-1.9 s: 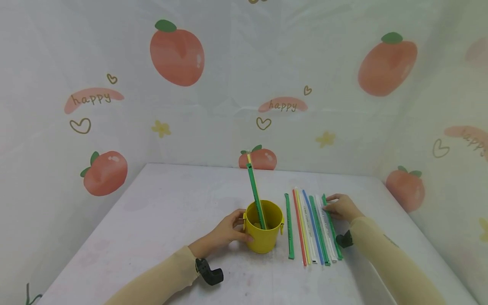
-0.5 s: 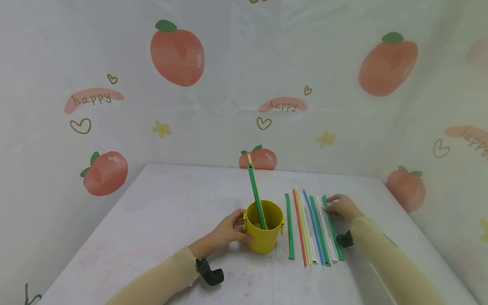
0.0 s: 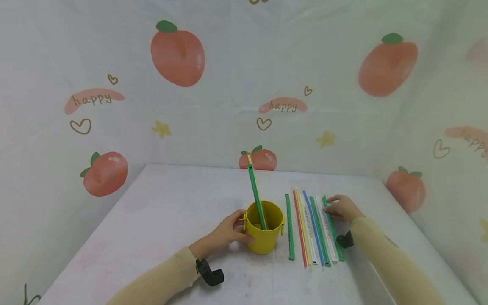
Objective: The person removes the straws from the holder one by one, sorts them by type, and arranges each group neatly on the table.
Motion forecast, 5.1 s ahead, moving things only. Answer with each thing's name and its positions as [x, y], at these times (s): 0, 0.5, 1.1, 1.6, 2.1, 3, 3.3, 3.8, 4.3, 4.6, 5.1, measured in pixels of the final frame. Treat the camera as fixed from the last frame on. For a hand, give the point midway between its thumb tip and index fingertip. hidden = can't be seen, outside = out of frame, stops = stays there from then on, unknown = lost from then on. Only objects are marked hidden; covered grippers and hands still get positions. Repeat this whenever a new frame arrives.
thin yellow straw in clear wrapper: [258, 195] [258, 195] [258, 195] [258, 195] [258, 195] [258, 195] [258, 195] [258, 195] [260, 194] [263, 188] [272, 180]
right hand: [326, 208] [327, 208] [327, 208] [323, 185] [300, 168] [258, 179] [255, 180] [253, 184] [255, 183] [259, 178] [269, 164]

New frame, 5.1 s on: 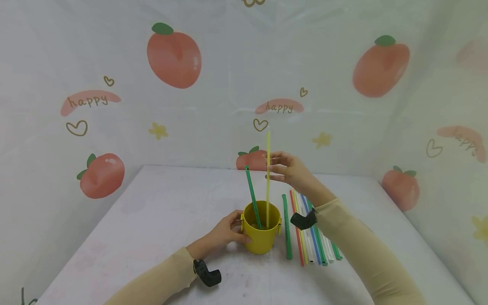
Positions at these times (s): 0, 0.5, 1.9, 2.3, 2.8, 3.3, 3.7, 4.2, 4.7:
thin yellow straw in clear wrapper: [268, 180] [282, 164] [328, 185] [333, 201] [339, 215] [340, 226] [339, 229] stops
right hand: [266, 164] [283, 145] [329, 166] [334, 182] [335, 196] [335, 207] [334, 210] stops

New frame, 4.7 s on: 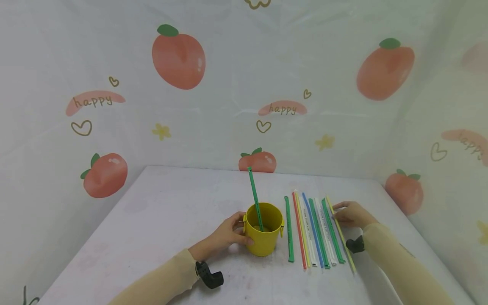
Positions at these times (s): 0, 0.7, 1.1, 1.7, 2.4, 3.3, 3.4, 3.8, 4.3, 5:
right hand: [335, 216] [334, 215] [335, 215] [335, 215] [335, 215] [331, 197] [326, 189] [298, 168] [264, 175] [251, 185]

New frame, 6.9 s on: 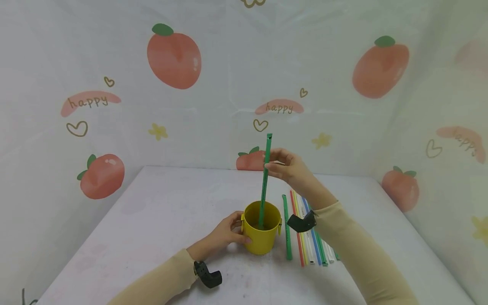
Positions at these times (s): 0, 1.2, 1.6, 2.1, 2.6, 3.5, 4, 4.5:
green wrapped straw: [265, 181] [317, 183] [326, 191] [336, 203] [348, 213] [354, 226] [349, 231] [347, 232]
right hand: [264, 163] [318, 160] [327, 169] [336, 180] [346, 190] [346, 206] [339, 212] [338, 213]

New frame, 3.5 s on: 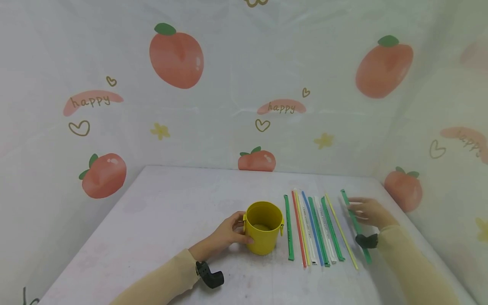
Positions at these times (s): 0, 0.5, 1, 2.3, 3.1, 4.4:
green wrapped straw: [356, 226] [351, 232] stops
left hand: [251, 228] [251, 229] [251, 229] [251, 229] [251, 228] [234, 210]
right hand: [349, 207] [341, 212] [340, 214] [342, 215] [342, 215] [325, 184]

